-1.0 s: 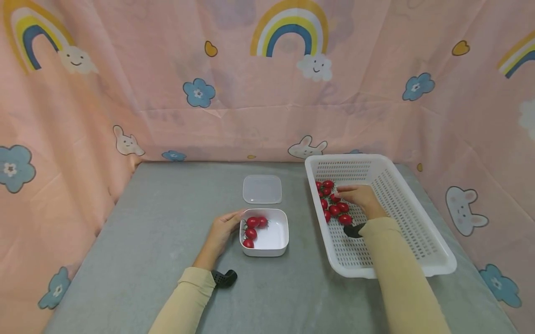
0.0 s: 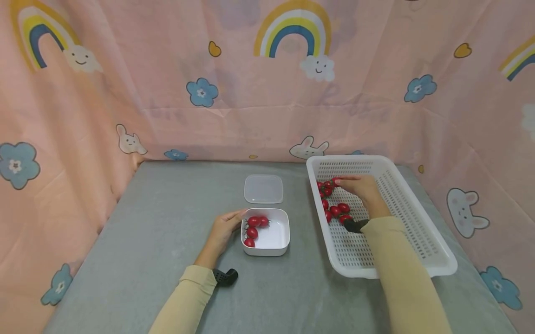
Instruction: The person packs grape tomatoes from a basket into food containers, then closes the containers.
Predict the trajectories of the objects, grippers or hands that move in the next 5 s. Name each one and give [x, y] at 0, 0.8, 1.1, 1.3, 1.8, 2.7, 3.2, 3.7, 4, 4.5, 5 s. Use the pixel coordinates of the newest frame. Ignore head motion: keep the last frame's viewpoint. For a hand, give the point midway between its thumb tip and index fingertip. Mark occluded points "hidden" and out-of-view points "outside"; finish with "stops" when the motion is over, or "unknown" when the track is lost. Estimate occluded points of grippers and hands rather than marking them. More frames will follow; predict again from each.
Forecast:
red grape tomato: [335, 182] [311, 175] [292, 180] [282, 183] [266, 190] [256, 216] [252, 220] stops
right hand: [344, 178] [319, 172] [300, 177] [292, 180] [276, 187] [263, 212] [260, 219] [260, 214] [267, 196] [309, 170] [339, 172]

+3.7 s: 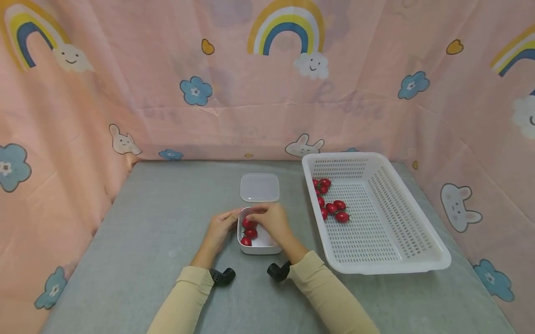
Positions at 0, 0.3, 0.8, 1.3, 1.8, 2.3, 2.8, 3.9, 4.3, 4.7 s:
red grape tomato: [324, 189] [324, 189] [324, 189] [324, 189] [324, 189] [324, 189] [324, 190] [319, 171] [304, 174] [283, 183]
right hand: [256, 213] [263, 195] [304, 168] [335, 169] [332, 178] [332, 180] [330, 188] [325, 170] [309, 173] [290, 182]

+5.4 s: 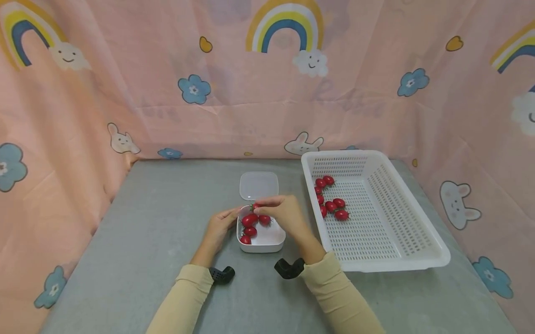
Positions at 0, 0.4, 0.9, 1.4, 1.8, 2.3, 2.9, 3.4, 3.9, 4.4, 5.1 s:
red grape tomato: [257, 207] [249, 226] [247, 230] stops
red grape tomato: [329, 180] [329, 180] [329, 180] [329, 180] [329, 180] [329, 180] [329, 180] [328, 180] [328, 180] [325, 166] [304, 159]
right hand: [262, 206] [253, 222] [251, 229] [260, 200] [292, 171] [332, 160] [340, 170] [338, 174] [335, 178] [335, 164] [314, 158]

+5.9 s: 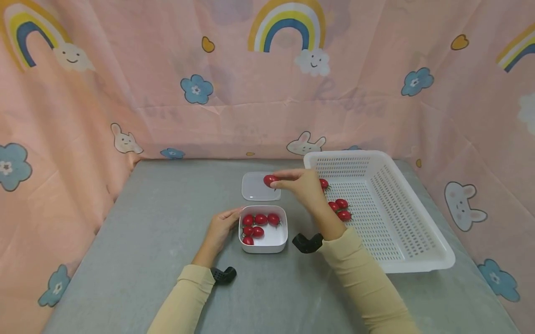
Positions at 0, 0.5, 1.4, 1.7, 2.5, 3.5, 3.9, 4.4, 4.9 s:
red grape tomato: [270, 181] [258, 198] [249, 219] stops
right hand: [280, 178] [269, 196] [261, 217] [261, 219] [260, 205] [329, 156] [334, 164] [335, 172] [333, 178]

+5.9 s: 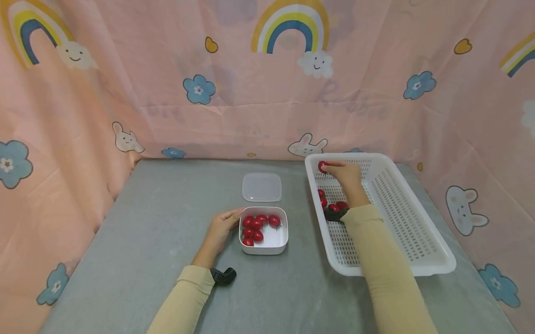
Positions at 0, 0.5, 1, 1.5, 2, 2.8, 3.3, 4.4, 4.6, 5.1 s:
red grape tomato: [323, 167] [314, 160] [291, 165] [268, 179] [258, 195] [254, 214] [254, 219] stops
right hand: [333, 165] [325, 157] [301, 163] [278, 177] [268, 193] [262, 211] [262, 217] [302, 169] [320, 163] [335, 167]

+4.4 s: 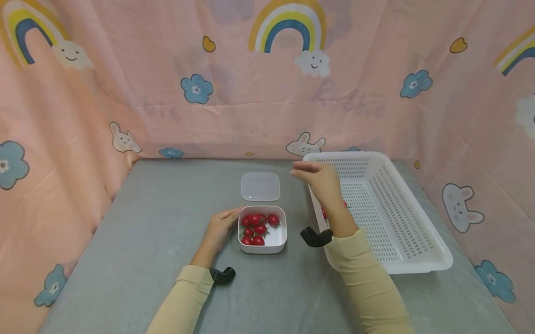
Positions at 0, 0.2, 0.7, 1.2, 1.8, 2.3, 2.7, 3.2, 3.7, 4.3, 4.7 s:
red grape tomato: [320, 192] [320, 192] [320, 192] [320, 192] [320, 192] [320, 191] [320, 190] [326, 171] [315, 164] [284, 174] [269, 183]
right hand: [300, 168] [318, 162] [333, 166] [331, 173] [327, 181] [325, 185] [325, 185] [332, 167] [324, 160] [291, 171] [276, 180]

